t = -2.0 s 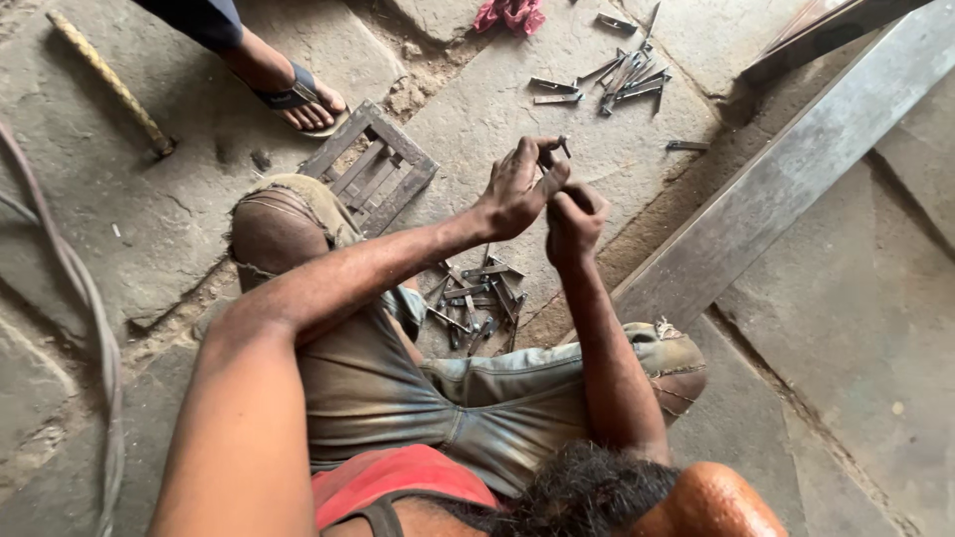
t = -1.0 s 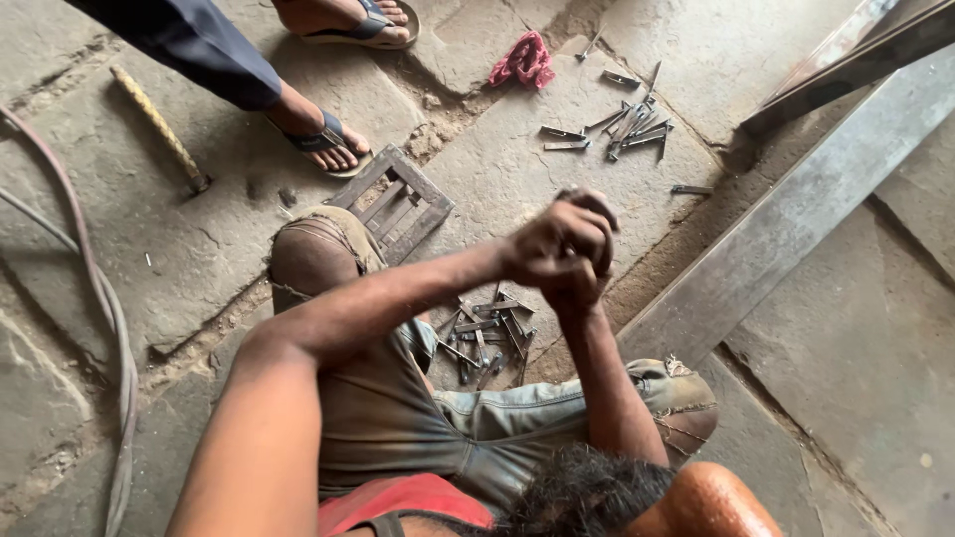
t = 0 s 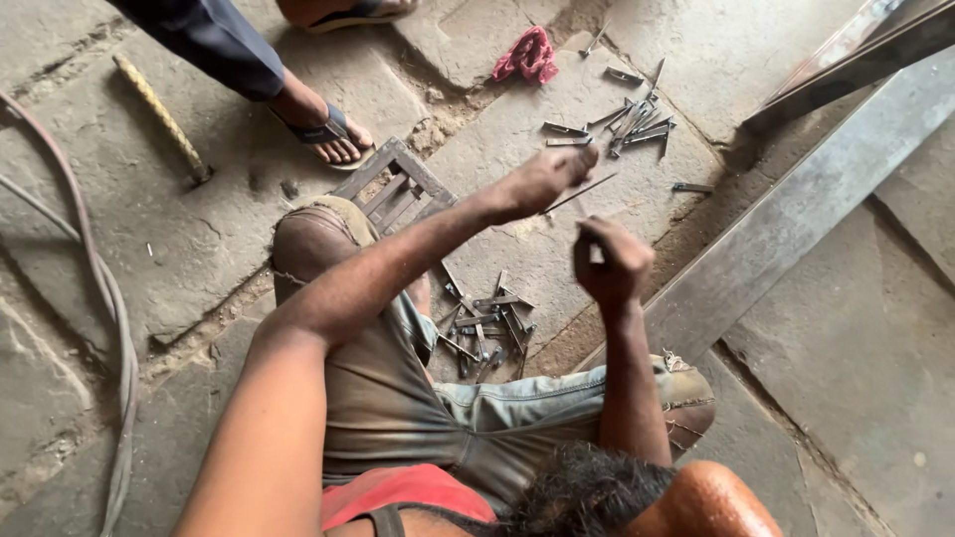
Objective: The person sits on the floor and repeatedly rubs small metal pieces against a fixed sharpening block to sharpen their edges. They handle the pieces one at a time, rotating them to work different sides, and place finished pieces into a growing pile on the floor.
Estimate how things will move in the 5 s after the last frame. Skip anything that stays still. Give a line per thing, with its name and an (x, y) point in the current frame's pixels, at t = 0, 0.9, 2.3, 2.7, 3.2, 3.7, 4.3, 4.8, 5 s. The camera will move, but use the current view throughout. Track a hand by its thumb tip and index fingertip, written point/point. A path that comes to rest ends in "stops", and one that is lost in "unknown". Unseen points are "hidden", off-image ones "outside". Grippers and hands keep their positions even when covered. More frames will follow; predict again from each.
T-handle tap wrench: (591, 236) (576, 223) (581, 220) (570, 237) (566, 226) (544, 242) (566, 228) (564, 222) (568, 233)
small flat metal strip with pin: (579, 192) (550, 208) (543, 171) (546, 189) (547, 178) (552, 198) (549, 190) (542, 201) (554, 207)
left hand: (585, 156)/(590, 173) (579, 154)/(575, 199) (572, 145)/(542, 179) (577, 182)/(549, 208) (568, 154)/(544, 192) (579, 198)/(542, 210) (576, 193)/(540, 210) (563, 157)/(543, 188) (576, 169)/(549, 203)
right hand: (589, 225)/(586, 219) (566, 229)/(567, 220) (576, 214)/(597, 197) (579, 226)/(571, 232) (554, 226)/(575, 217) (574, 205)/(564, 201) (577, 226)/(566, 217) (533, 234)/(557, 212) (540, 241)/(561, 227)

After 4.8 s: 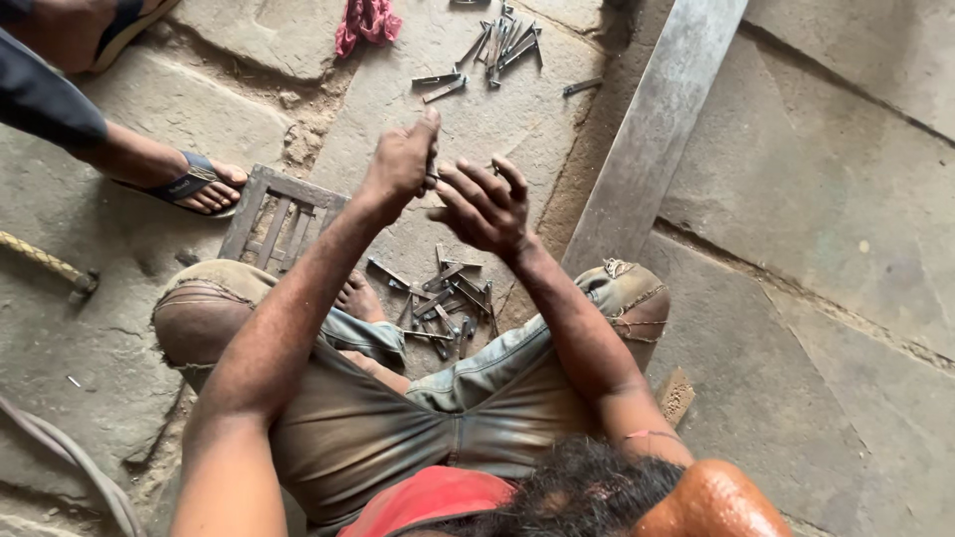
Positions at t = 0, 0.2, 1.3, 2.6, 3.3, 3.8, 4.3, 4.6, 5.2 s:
T-handle tap wrench: (454, 185) (463, 193) (451, 179) (472, 193) (446, 181) (459, 197) (457, 181) (464, 192) (438, 157)
small flat metal strip with pin: (430, 167) (441, 171) (423, 159) (439, 153) (409, 176) (433, 154) (412, 142) (433, 153) (390, 141)
left hand: (429, 113)/(425, 154) (444, 123)/(434, 168) (430, 107)/(426, 154) (458, 128)/(438, 170) (420, 110)/(424, 158) (449, 141)/(429, 175) (422, 107)/(411, 158) (447, 134)/(429, 176) (384, 80)/(387, 136)
right hand: (429, 210)/(441, 178) (440, 213)/(452, 192) (441, 209)/(462, 174) (468, 195)/(466, 178) (427, 198)/(438, 177) (455, 194)/(454, 184) (455, 186)/(487, 148) (464, 193)/(459, 183) (464, 189)/(481, 146)

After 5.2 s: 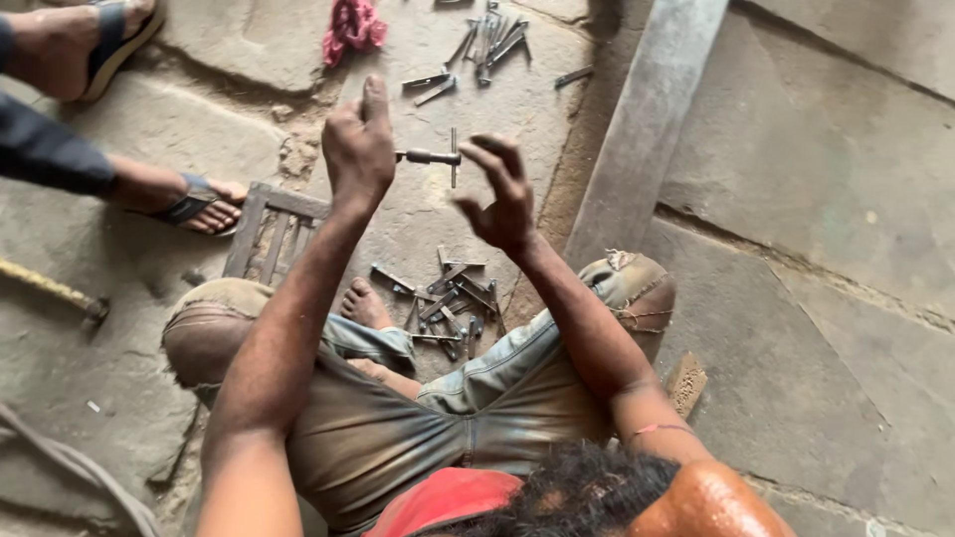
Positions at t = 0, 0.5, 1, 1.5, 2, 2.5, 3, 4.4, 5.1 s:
T-handle tap wrench: (433, 157) (455, 173) (454, 169) (458, 174) (447, 158) (468, 209) (466, 176) (471, 206) (484, 212)
small flat metal strip with pin: (385, 143) (416, 160) (416, 132) (404, 139) (391, 131) (453, 168) (428, 144) (458, 171) (465, 177)
left hand: (376, 82)/(382, 138) (402, 110)/(403, 157) (426, 106)/(419, 147) (423, 114)/(416, 156) (399, 99)/(407, 140) (468, 155)/(441, 176) (440, 133)/(425, 167) (468, 162)/(434, 175) (482, 174)/(452, 177)
right hand: (459, 188)/(475, 144) (473, 192)/(480, 158) (473, 159)/(463, 153) (478, 185)/(470, 168) (461, 179)/(462, 150) (467, 170)/(457, 193) (485, 175)/(468, 174) (480, 161)/(463, 193) (483, 166)/(466, 190)

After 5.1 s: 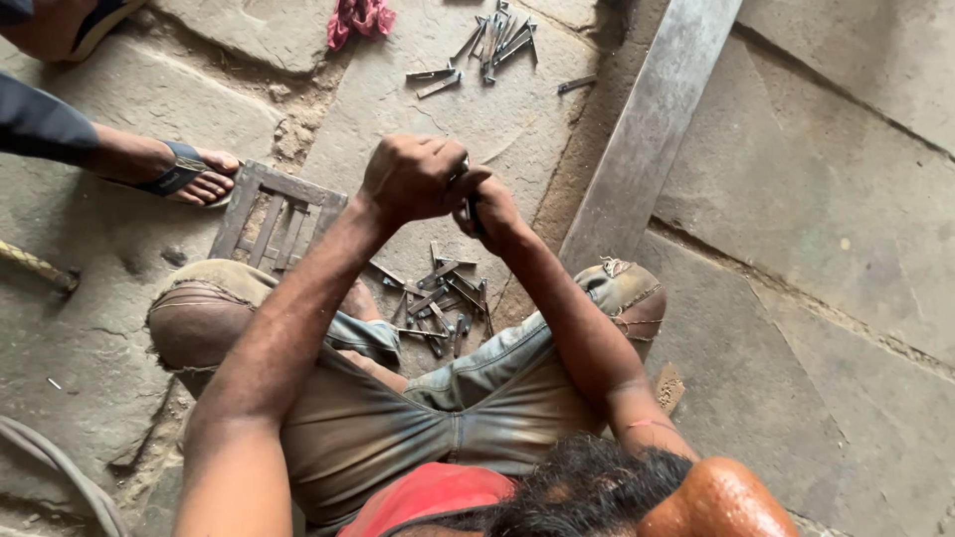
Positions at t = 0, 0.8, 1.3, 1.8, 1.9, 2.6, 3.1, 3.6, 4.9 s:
T-handle tap wrench: (473, 206) (493, 181) (503, 223) (495, 204) (504, 221) (494, 223) (476, 176) (457, 159) (455, 190)
small flat metal strip with pin: (458, 170) (467, 140) (498, 189) (483, 162) (491, 190) (487, 189) (440, 137) (420, 132) (436, 156)
left hand: (476, 167)/(444, 168) (481, 132)/(460, 157) (518, 182)/(484, 184) (492, 152)/(467, 169) (506, 176)/(477, 177) (497, 175)/(465, 178) (450, 128)/(440, 159) (413, 86)/(425, 134) (434, 114)/(433, 159)
right hand: (474, 159)/(455, 183) (506, 163)/(493, 174) (501, 166)/(482, 192) (511, 184)/(488, 198) (503, 184)/(488, 204) (493, 169)/(477, 190) (494, 176)/(477, 177) (469, 182)/(475, 151) (447, 199)/(450, 139)

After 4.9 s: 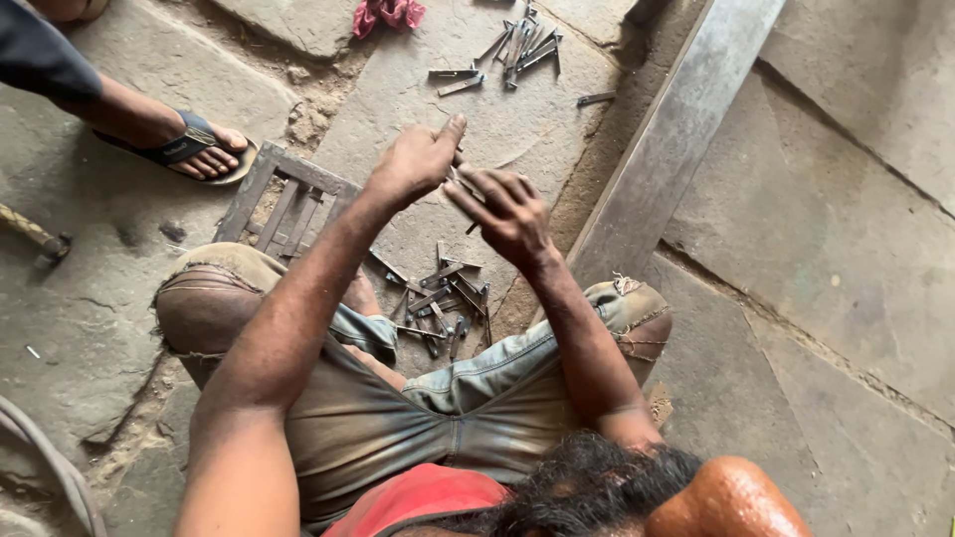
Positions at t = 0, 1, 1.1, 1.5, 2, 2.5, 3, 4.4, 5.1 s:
small flat metal strip with pin: (451, 161) (447, 148) (449, 152) (464, 158) (474, 159) (463, 153) (463, 156) (464, 159) (474, 164)
left hand: (453, 119)/(446, 163) (457, 157)/(457, 139) (458, 158)/(461, 141) (480, 161)/(484, 149) (476, 142)/(478, 153) (474, 157)/(482, 151) (475, 159)/(482, 152) (466, 171)/(479, 157) (476, 172)/(485, 158)
right hand: (462, 204)/(469, 145) (453, 198)/(449, 181) (451, 196)/(457, 187) (455, 188)/(457, 179) (452, 191)/(460, 179) (451, 199)/(453, 192) (449, 196)/(453, 185) (452, 209)/(449, 194) (480, 211)/(458, 205)

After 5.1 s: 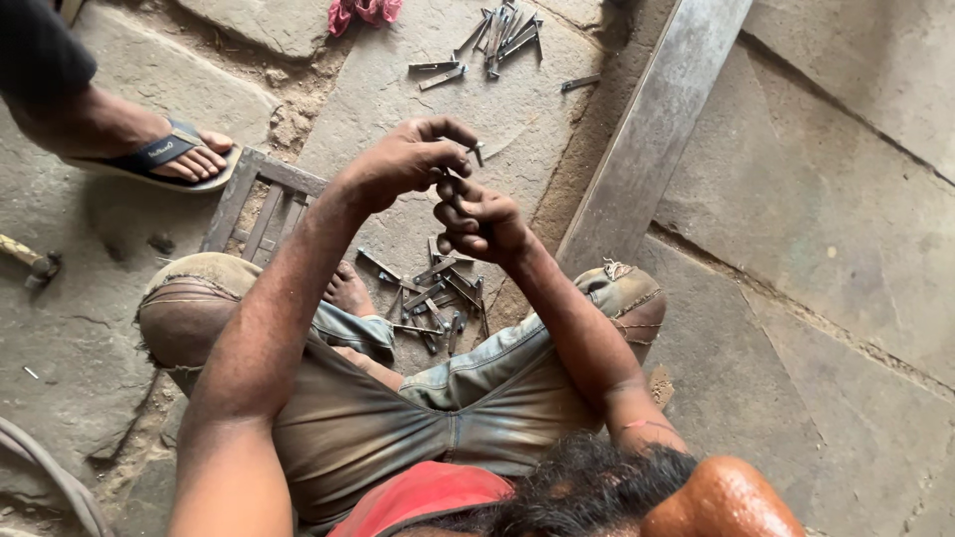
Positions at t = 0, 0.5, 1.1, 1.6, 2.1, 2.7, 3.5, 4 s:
T-handle tap wrench: (461, 201) (449, 186) (459, 189) (445, 190) (445, 152) (432, 146) (423, 160) (437, 165)
small flat metal strip with pin: (460, 152) (443, 143) (449, 137) (441, 145) (400, 111) (405, 86) (424, 98) (440, 123)
left hand: (462, 161)/(471, 146) (442, 155)/(446, 142) (450, 137)/(456, 126) (442, 136)/(445, 129) (414, 94)/(413, 89) (414, 67)/(421, 61) (428, 97)/(433, 81) (436, 137)/(451, 102)
right hand: (468, 201)/(445, 195) (441, 197)/(423, 183) (462, 193)/(437, 175) (439, 212)/(431, 170) (435, 175)/(435, 137) (434, 163)/(444, 123) (439, 174)/(420, 137) (411, 173)/(423, 149)

